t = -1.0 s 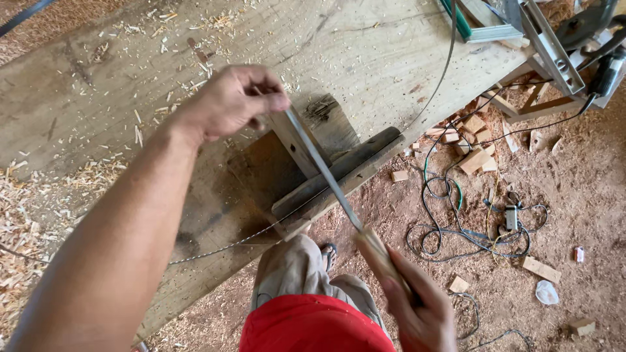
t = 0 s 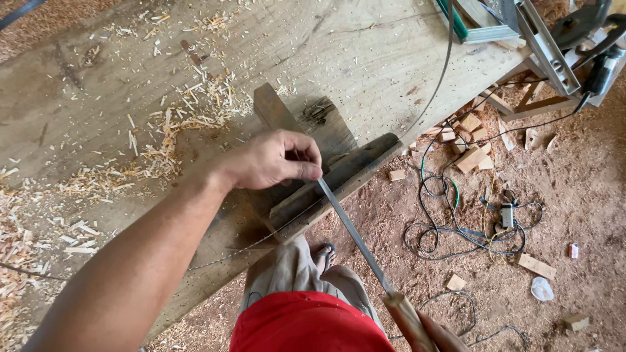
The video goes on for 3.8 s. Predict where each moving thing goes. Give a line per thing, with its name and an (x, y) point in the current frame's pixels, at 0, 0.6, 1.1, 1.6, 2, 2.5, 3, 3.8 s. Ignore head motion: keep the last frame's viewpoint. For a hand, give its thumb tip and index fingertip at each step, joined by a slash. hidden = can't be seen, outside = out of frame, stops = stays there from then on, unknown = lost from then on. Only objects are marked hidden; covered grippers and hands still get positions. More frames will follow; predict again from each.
metal file with wooden handle: (383, 280) (391, 281) (375, 239) (342, 197) (387, 270) (392, 261) (357, 201) (379, 229)
left hand: (316, 170)/(314, 170) (327, 173)/(324, 173) (306, 133)/(304, 136) (286, 100)/(284, 102) (325, 165)/(321, 166) (326, 152)/(321, 155) (294, 95)/(291, 99) (316, 122)/(313, 126)
right hand: (409, 318)/(417, 290) (424, 317)/(430, 294) (416, 298)/(419, 272) (387, 279)/(394, 253) (417, 312)/(422, 288) (431, 317)/(436, 292) (401, 281)/(406, 254) (420, 304)/(424, 280)

